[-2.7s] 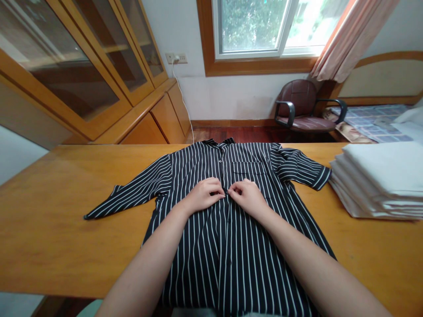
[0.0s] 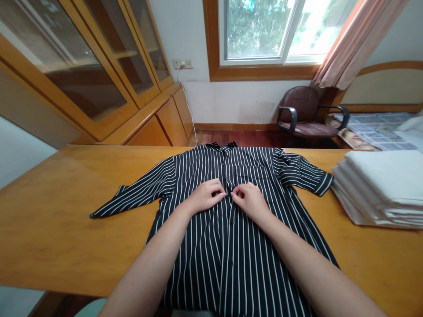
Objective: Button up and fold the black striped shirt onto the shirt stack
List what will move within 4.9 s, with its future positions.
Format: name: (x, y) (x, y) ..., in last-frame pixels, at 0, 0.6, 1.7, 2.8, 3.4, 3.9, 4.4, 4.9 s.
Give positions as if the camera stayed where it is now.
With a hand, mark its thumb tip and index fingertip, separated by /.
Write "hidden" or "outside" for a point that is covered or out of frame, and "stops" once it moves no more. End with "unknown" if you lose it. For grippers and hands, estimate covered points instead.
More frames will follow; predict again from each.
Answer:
left hand: (225, 194)/(223, 198) (222, 184)/(221, 189) (220, 184)/(225, 177) (216, 197)/(217, 183) (226, 200)/(229, 195) (226, 202)/(229, 201) (225, 199)/(228, 200) (228, 207)/(229, 202)
right hand: (232, 194)/(233, 197) (233, 185)/(237, 196) (232, 177)/(236, 187) (244, 197)/(238, 190) (246, 192)/(240, 189) (228, 209)/(234, 213) (228, 205)/(231, 211) (231, 203)/(233, 209)

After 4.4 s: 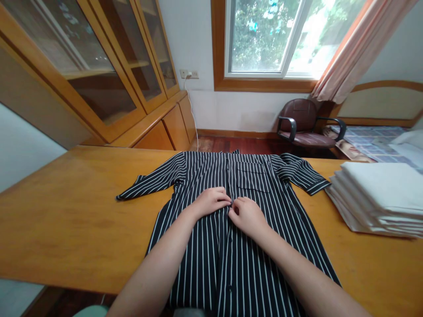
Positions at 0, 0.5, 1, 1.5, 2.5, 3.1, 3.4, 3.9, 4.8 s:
right hand: (232, 208)/(234, 214) (235, 206)/(236, 212) (237, 205)/(238, 213) (240, 202)/(242, 209) (240, 203)/(240, 206) (235, 210)/(231, 199) (234, 208)/(233, 206) (237, 202)/(236, 205) (236, 196)/(235, 199)

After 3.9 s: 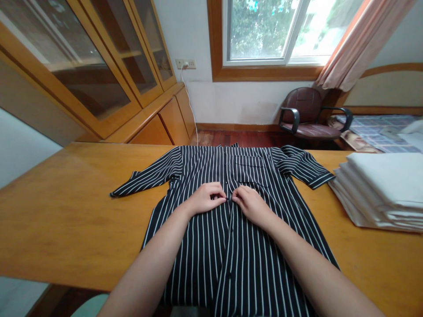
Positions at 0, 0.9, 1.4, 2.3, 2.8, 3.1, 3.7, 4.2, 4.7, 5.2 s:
left hand: (226, 199)/(225, 202) (225, 197)/(230, 193) (222, 196)/(228, 188) (211, 195)/(215, 181) (211, 194)/(215, 180) (211, 194)/(214, 181) (212, 195)/(216, 191) (234, 216)/(233, 214) stops
right hand: (234, 198)/(234, 201) (233, 191)/(233, 194) (240, 192)/(239, 193) (247, 207)/(238, 203) (227, 221)/(229, 222) (232, 219)/(233, 220) (236, 215)/(233, 212) (238, 212)/(242, 210) (239, 212)/(246, 211) (239, 212)/(245, 212)

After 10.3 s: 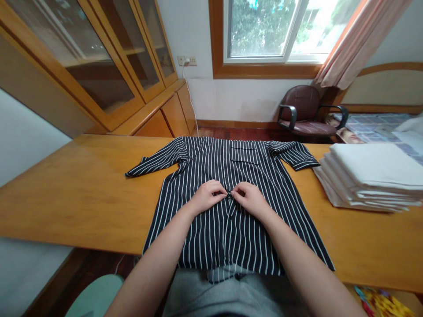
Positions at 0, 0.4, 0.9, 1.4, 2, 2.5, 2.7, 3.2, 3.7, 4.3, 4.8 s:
left hand: (227, 195)/(227, 197) (225, 193)/(226, 195) (225, 193)/(226, 194) (225, 190)/(225, 194) (224, 185)/(224, 190) (222, 180)/(222, 185) (222, 180)/(221, 185) (220, 179)/(221, 185) (220, 179)/(220, 185) (221, 181)/(221, 187) (230, 207)/(229, 207)
right hand: (233, 192)/(234, 196) (233, 194)/(235, 198) (235, 191)/(236, 195) (238, 187)/(240, 192) (236, 184)/(238, 189) (235, 180)/(237, 185) (235, 184)/(236, 188) (225, 216)/(227, 217) (232, 214)/(232, 214) (236, 209)/(231, 208) (237, 207)/(234, 205)

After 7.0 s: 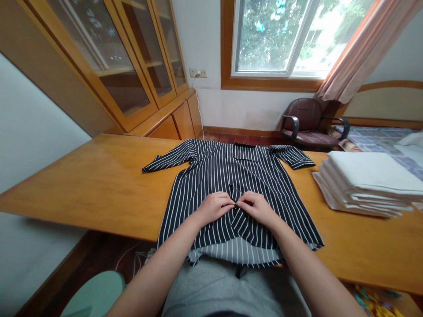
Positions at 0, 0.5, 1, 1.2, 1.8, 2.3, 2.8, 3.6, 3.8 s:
black striped shirt: (233, 183) (233, 183) (234, 183) (234, 183) (233, 185) (230, 189) (230, 193) stops
left hand: (234, 206)/(235, 207) (232, 203)/(234, 204) (233, 205)/(235, 204) (233, 205)/(237, 203) (233, 211)/(236, 211) (231, 219)/(234, 220) (227, 227)/(232, 231) (224, 224)/(232, 225) (220, 187)/(224, 178)
right hand: (238, 203)/(238, 208) (243, 199)/(245, 204) (245, 195)/(246, 200) (244, 195)/(245, 200) (241, 202)/(242, 208) (250, 186)/(248, 177) (246, 199)/(245, 186) (249, 214)/(246, 197) (249, 217)/(247, 199)

